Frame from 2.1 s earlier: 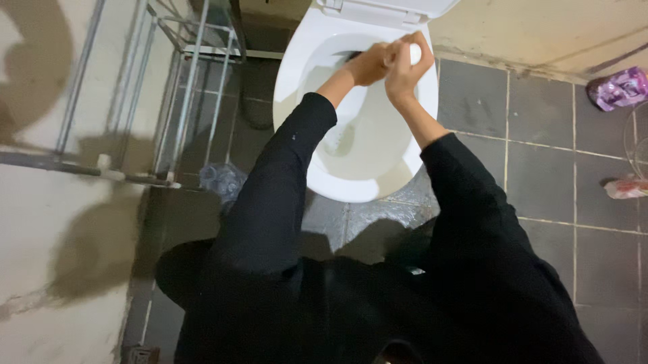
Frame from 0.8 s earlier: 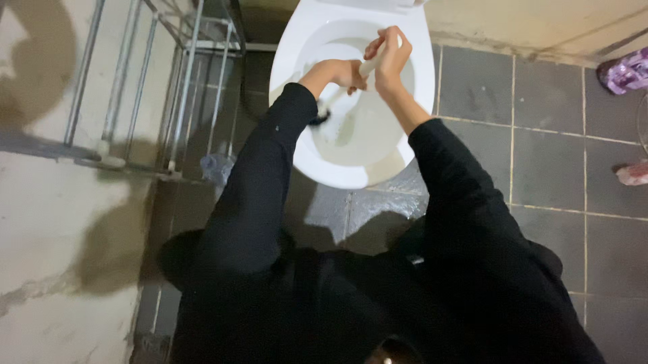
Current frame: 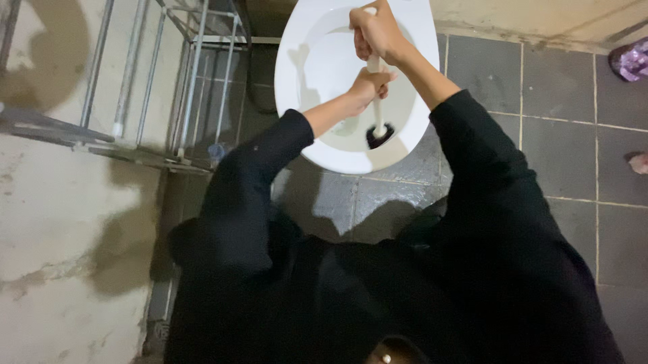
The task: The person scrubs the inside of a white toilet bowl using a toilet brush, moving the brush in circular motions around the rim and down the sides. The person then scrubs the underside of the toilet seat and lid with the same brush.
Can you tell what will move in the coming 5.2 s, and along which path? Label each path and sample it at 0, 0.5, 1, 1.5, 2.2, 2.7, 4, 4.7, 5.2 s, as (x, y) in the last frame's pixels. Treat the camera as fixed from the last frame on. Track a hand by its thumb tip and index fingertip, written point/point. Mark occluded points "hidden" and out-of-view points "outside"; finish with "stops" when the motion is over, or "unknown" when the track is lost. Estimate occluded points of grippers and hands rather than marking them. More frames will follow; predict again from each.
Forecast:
white toilet brush with black bristles: (376, 86) (385, 92) (371, 103) (354, 103) (366, 39) (344, 82) (379, 88) (402, 100) (413, 85)
left hand: (392, 78)/(384, 83) (408, 80)/(400, 79) (385, 104)/(379, 105) (373, 111)/(360, 106) (377, 40)/(369, 41) (360, 80)/(362, 82) (390, 73)/(386, 76) (422, 87)/(413, 92) (432, 63)/(424, 68)
right hand: (354, 21)/(363, 32) (392, 43)/(391, 50) (379, 67)/(382, 77) (366, 45)/(369, 57) outside/(391, 6) outside/(373, 15) (359, 13)/(359, 26) (417, 13)/(422, 32) (419, 16)/(422, 34)

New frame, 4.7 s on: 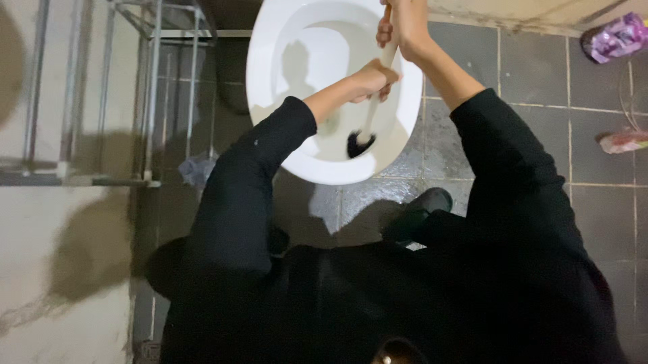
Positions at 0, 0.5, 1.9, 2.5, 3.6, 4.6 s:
white toilet brush with black bristles: (379, 89) (389, 73) (352, 62) (367, 89) (324, 70) (322, 84)
left hand: (398, 75)/(390, 81) (407, 50)/(400, 55) (360, 65)/(359, 64) (385, 80)/(377, 87) (339, 54)/(341, 36) (335, 71)/(333, 73)
right hand: outside/(393, 18) (389, 2)/(393, 21) (371, 55)/(372, 63) (367, 30)/(373, 46) (327, 39)/(329, 46) (326, 9)/(327, 25)

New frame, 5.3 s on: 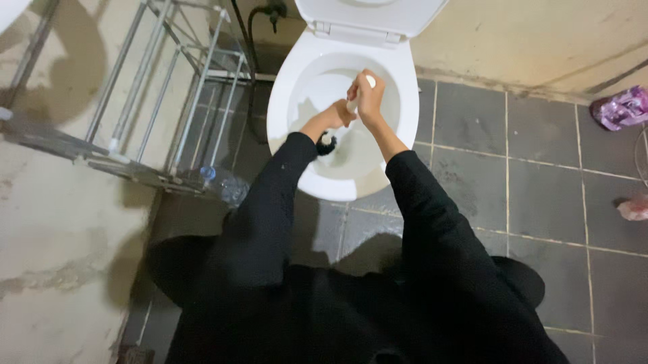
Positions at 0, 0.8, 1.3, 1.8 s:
white toilet brush with black bristles: (343, 116) (357, 95) (371, 86) (367, 116)
left hand: (359, 117)/(352, 120) (374, 97)/(373, 90) (387, 94)/(383, 92) (385, 106)/(378, 109)
right hand: (361, 76)/(358, 87) (353, 78)/(359, 83) (368, 75)/(370, 76) (386, 43)/(386, 52)

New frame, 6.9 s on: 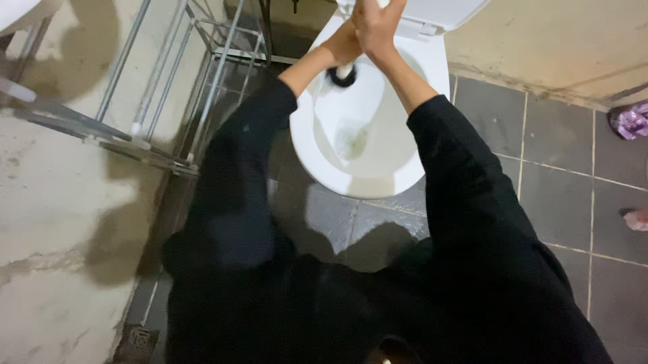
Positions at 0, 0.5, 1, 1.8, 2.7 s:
white toilet brush with black bristles: (356, 42) (341, 55) (356, 86) (425, 85) (343, 105)
left hand: (369, 42)/(373, 37) (369, 47)/(366, 50) (383, 73)/(374, 81) (439, 74)/(432, 72) (356, 96)/(356, 96)

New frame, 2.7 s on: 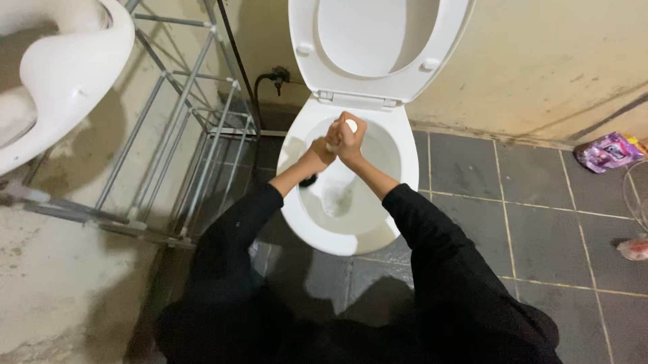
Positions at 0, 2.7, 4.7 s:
white toilet brush with black bristles: (325, 156) outside outside
left hand: (335, 149)/(335, 150) outside outside
right hand: (339, 125)/(342, 134) outside outside

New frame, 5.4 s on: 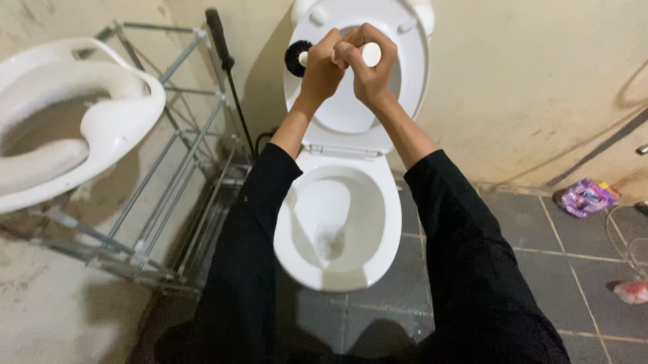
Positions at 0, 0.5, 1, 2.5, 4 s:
white toilet brush with black bristles: (329, 57) (357, 176) (378, 194) (314, 182) (292, 205)
left hand: (348, 48)/(338, 54) (372, 166)/(368, 164) (388, 188)/(389, 181) (330, 183)/(327, 178) (305, 207)/(305, 199)
right hand: (346, 45)/(355, 59) (379, 156)/(383, 165) (375, 175)/(380, 179) (327, 168)/(330, 173) (307, 179)/(307, 186)

